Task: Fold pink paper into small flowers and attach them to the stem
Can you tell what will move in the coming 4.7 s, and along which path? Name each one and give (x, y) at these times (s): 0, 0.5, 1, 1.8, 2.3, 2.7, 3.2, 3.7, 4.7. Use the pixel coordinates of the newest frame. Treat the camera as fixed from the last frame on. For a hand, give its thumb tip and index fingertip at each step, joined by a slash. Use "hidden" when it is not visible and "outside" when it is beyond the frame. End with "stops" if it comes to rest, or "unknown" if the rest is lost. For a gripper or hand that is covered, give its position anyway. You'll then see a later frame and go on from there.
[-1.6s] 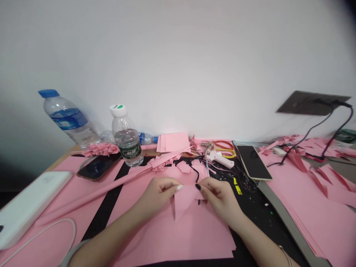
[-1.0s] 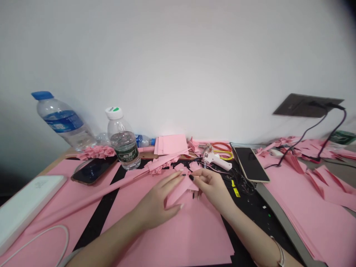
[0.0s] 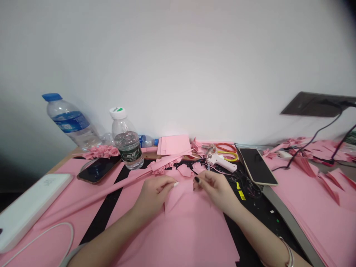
folded pink paper triangle: (178, 195) (178, 209) (188, 187) (183, 184) (180, 185) (181, 183) (182, 181) (183, 184) (184, 195)
left hand: (172, 182)/(176, 187) (182, 192)/(187, 197) (174, 177)/(174, 184) (173, 178)/(172, 189) (171, 174)/(163, 160) (173, 175)/(174, 171) (179, 189)/(180, 176) (180, 188)/(183, 180) (179, 192)/(187, 196)
right hand: (197, 176)/(197, 186) (192, 190)/(195, 202) (203, 170)/(210, 182) (193, 182)/(191, 179) (193, 184)/(190, 180) (193, 183)/(189, 178) (192, 186)/(188, 178) (194, 184)/(189, 184) (192, 193)/(185, 195)

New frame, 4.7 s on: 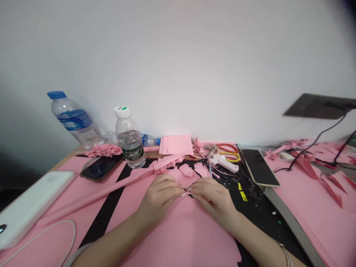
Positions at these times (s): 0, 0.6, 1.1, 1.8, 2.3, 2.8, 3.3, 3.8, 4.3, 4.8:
folded pink paper triangle: (186, 194) (181, 207) (181, 201) (188, 190) (185, 187) (186, 191) (183, 195) (184, 190) stops
left hand: (182, 192)/(190, 195) (184, 193)/(186, 200) (181, 186)/(182, 191) (177, 178)/(178, 183) (183, 192)/(185, 175) (182, 190)/(183, 169) (181, 190)/(185, 182) (182, 191)/(185, 182) (182, 191)/(187, 188) (180, 186)/(185, 188)
right hand: (195, 192)/(188, 194) (193, 194)/(194, 203) (196, 185)/(198, 193) (205, 173)/(209, 186) (197, 180)/(197, 180) (201, 178)/(202, 174) (194, 189)/(191, 181) (193, 190)/(189, 177) (195, 187)/(188, 185) (197, 188)/(190, 192)

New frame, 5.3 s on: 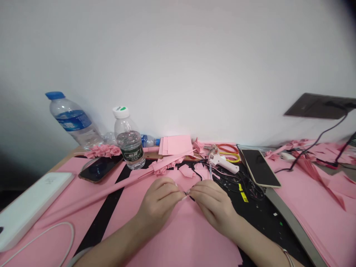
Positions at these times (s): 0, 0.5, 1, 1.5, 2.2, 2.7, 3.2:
folded pink paper triangle: (186, 197) (186, 194) (187, 184) (188, 192) (188, 206) (192, 223) (188, 216)
left hand: (179, 193)/(186, 198) (176, 191)/(183, 194) (167, 179)/(175, 183) (176, 185)/(174, 199) (186, 198)/(172, 207) (188, 206)/(174, 214) (190, 197)/(185, 218)
right hand: (199, 196)/(186, 196) (197, 192)/(190, 191) (206, 181)/(199, 184) (199, 183)/(193, 194) (192, 190)/(209, 198) (192, 201)/(203, 211) (193, 188)/(205, 201)

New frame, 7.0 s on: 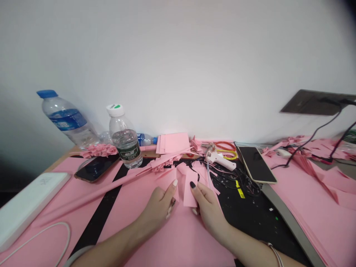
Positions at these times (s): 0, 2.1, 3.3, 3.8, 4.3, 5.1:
folded pink paper triangle: hidden (183, 184) (189, 196) (184, 191) (185, 186) (184, 184)
right hand: (190, 183)/(196, 200) (190, 189)/(191, 190) (189, 187)/(189, 193) (199, 189)/(182, 179) (195, 191)/(181, 181) (194, 191)/(179, 182)

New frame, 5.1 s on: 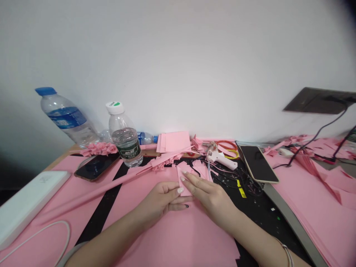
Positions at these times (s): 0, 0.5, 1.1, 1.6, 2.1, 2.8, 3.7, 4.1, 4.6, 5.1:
folded pink paper triangle: (185, 183) (185, 183) (185, 184) (189, 197) (190, 198) (185, 186) (181, 182) (183, 185) (182, 183) (190, 209)
left hand: (187, 189)/(189, 191) (186, 189)/(191, 190) (187, 193)/(190, 194) (187, 201)/(190, 206) (188, 201)/(176, 208) (186, 188)/(179, 197) (181, 184)/(181, 191) (182, 188)/(181, 197) (181, 188)/(177, 197) (187, 210)/(171, 214)
right hand: (195, 191)/(180, 181) (193, 191)/(180, 183) (197, 195)/(186, 174) (187, 193)/(201, 197) (188, 189)/(203, 195) (189, 182)/(203, 195) (191, 180)/(204, 200) (190, 186)/(201, 200) (188, 189)/(205, 198) (185, 196)/(202, 204)

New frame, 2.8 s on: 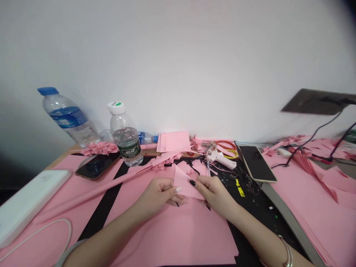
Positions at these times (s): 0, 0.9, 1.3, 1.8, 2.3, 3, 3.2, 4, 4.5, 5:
folded pink paper triangle: (185, 185) (181, 180) (182, 183) (182, 182) (190, 207) (192, 216) (189, 200) (181, 184) (181, 185) (182, 183)
left hand: (186, 187)/(179, 196) (181, 183)/(181, 190) (182, 186)/(181, 195) (181, 186)/(177, 195) (186, 207)/(171, 212) (189, 213)/(178, 221) (188, 200)/(191, 195) (185, 182)/(179, 195) (188, 190)/(177, 205) (176, 175)/(178, 197)
right hand: (189, 181)/(202, 194) (191, 179)/(203, 198) (190, 185)/(201, 198) (188, 187)/(204, 197) (185, 194)/(201, 202) (186, 190)/(195, 192) (191, 179)/(199, 182) (193, 177)/(201, 188) (189, 183)/(199, 195) (196, 177)/(197, 189)

